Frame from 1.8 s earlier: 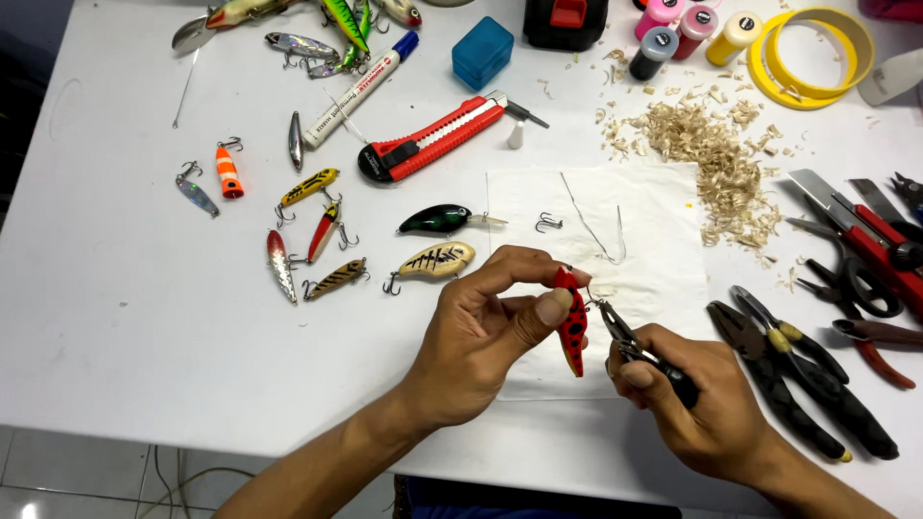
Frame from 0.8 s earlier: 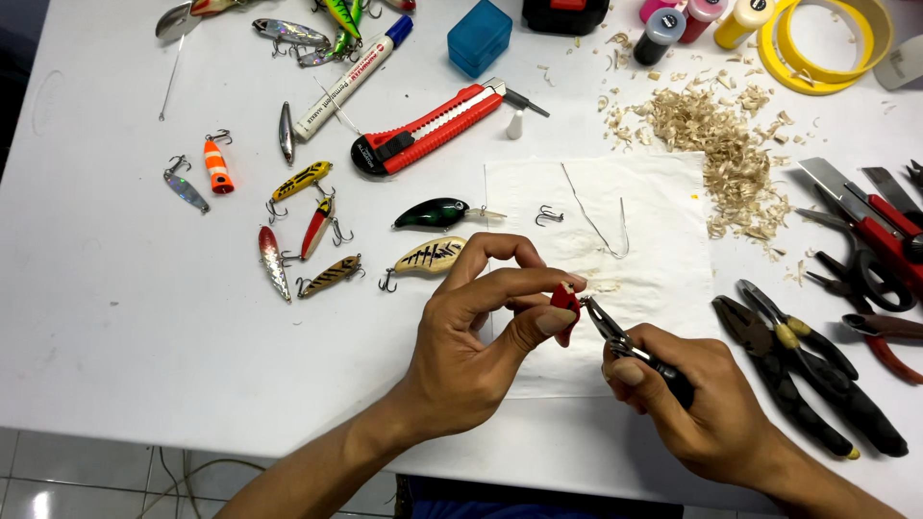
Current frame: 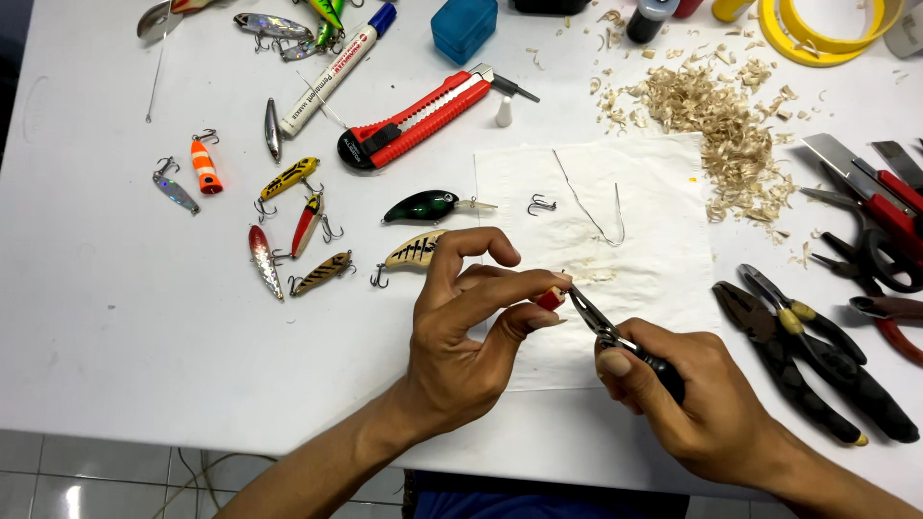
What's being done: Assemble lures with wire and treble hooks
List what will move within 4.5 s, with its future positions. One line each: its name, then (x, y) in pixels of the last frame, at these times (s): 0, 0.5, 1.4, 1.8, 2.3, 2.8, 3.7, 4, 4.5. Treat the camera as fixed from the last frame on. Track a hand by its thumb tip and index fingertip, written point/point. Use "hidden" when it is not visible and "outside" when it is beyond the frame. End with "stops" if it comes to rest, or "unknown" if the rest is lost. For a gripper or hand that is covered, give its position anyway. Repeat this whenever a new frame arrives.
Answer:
black split-ring pliers: (619, 342) (617, 340) (599, 347) (598, 347) (597, 346) stops
left hand: (546, 303)/(558, 280) (543, 296)/(560, 283) (528, 294)/(550, 281) (523, 293)/(548, 282) (524, 291)/(544, 279) (528, 293)/(543, 277) (533, 295)/(542, 269) (535, 296)/(544, 271) (539, 299)/(547, 275)
right hand: (610, 352)/(622, 393) (607, 351)/(619, 397) (587, 350)/(596, 404) (585, 351)/(593, 404) (585, 349)/(591, 403) (585, 347)/(594, 404) (584, 348)/(592, 393) stops

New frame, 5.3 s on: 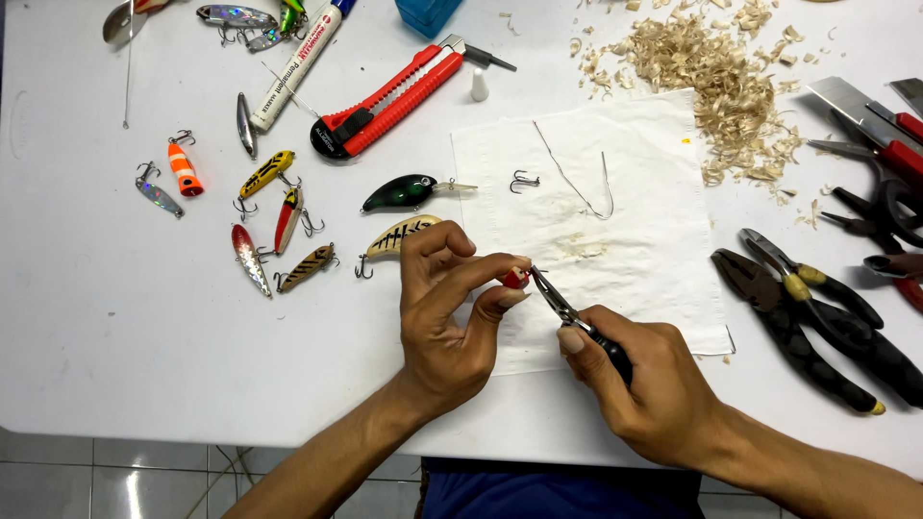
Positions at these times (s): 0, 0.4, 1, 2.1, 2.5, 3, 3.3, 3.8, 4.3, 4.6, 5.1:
black split-ring pliers: (578, 323) (576, 324) (575, 321) (573, 315) (573, 314) (572, 309) stops
metal treble hook: (538, 271) (538, 278) (539, 282) (526, 270) (525, 263) stops
left hand: (510, 279)/(517, 257) (509, 275)/(519, 259) (502, 275)/(506, 253) (492, 259)/(512, 242) (493, 260)/(511, 240) (492, 257)/(511, 238) (488, 254)/(505, 238) stops
right hand: (566, 337)/(574, 364) (570, 343)/(569, 341) (569, 340)/(570, 326) (565, 332)/(574, 327) (565, 331)/(574, 322) (563, 327)/(582, 318) (557, 319)/(588, 318) (564, 326)/(582, 329) (564, 326)/(580, 322) (557, 315)/(595, 325) (564, 328)/(582, 331)

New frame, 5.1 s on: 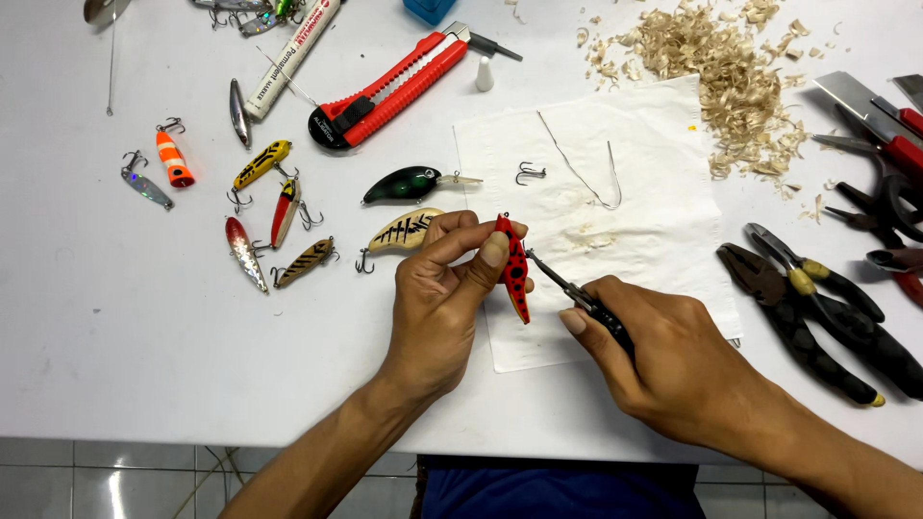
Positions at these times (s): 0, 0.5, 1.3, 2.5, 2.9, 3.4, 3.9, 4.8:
right hand: (572, 323)/(589, 325) (573, 320)/(588, 331) (577, 319)/(597, 357) (573, 321)/(589, 364) (578, 318)/(588, 374) (577, 324)/(591, 344) (576, 324)/(591, 365) (578, 323)/(594, 307)

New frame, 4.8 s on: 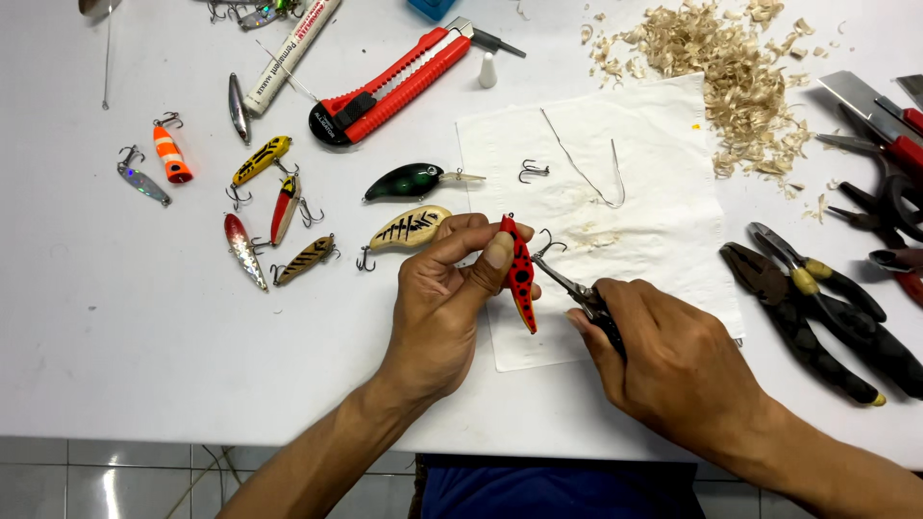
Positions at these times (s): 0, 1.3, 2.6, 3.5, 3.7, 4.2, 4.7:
metal treble hook: (549, 244) (556, 240) (551, 246) (549, 256) (545, 255) (549, 253) (542, 263)
right hand: (580, 322)/(596, 305) (575, 318)/(596, 301) (581, 329)/(590, 297) (602, 322)/(580, 373) (600, 320)/(585, 373) (587, 337)/(588, 336) (602, 329)/(579, 380)

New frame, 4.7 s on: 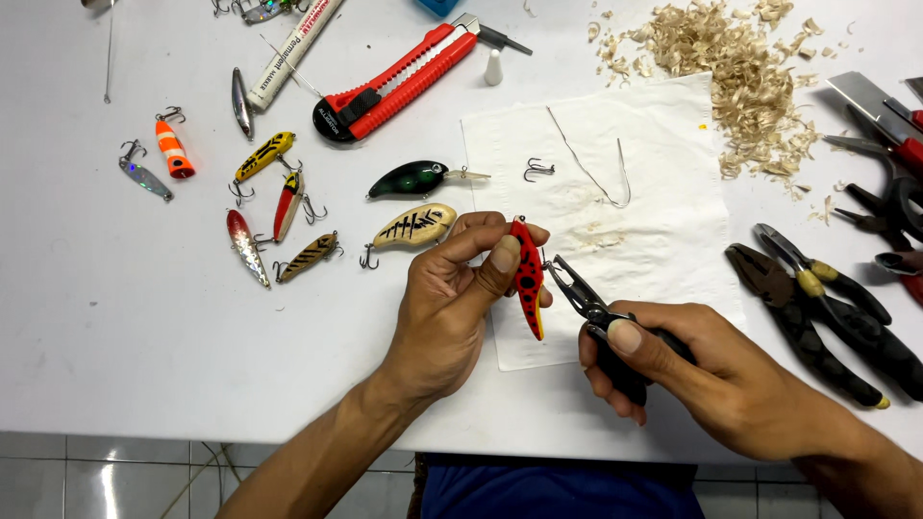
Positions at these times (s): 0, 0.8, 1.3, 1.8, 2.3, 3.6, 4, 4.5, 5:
right hand: (611, 329)/(586, 380) (608, 323)/(605, 383) (598, 338)/(585, 351) (615, 334)/(592, 389) (620, 332)/(601, 398) (620, 335)/(596, 397) (620, 335)/(598, 400) (611, 337)/(600, 390) (614, 335)/(587, 374)

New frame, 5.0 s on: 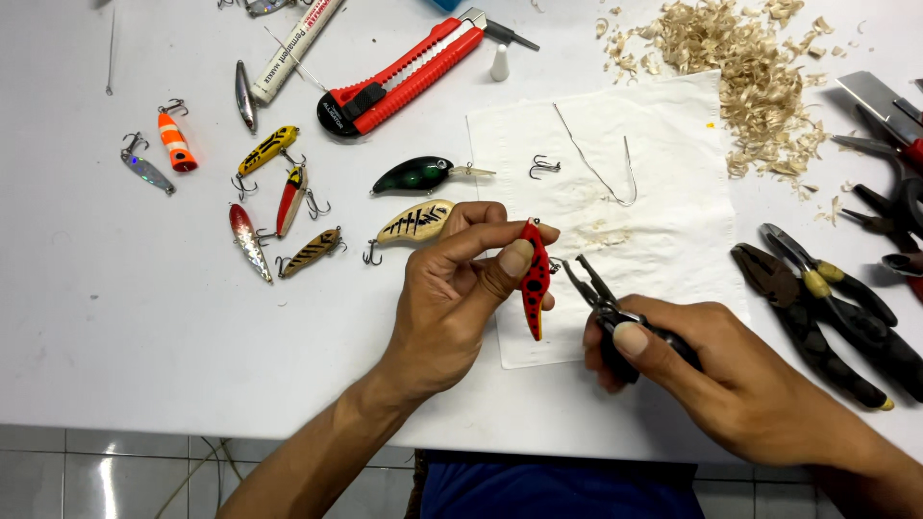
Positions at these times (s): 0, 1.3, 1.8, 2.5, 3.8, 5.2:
black split-ring pliers: (611, 317) (767, 210) (724, 302) (687, 314) stops
small pliers with yellow and black handles: (824, 278) (824, 278) (824, 278) (813, 278) (674, 343) (619, 327)
right hand: (619, 334)/(591, 372) (760, 235)/(769, 196) (703, 321)/(738, 262) (821, 274)/(819, 257) (664, 353)/(602, 339) (594, 333)/(601, 348)

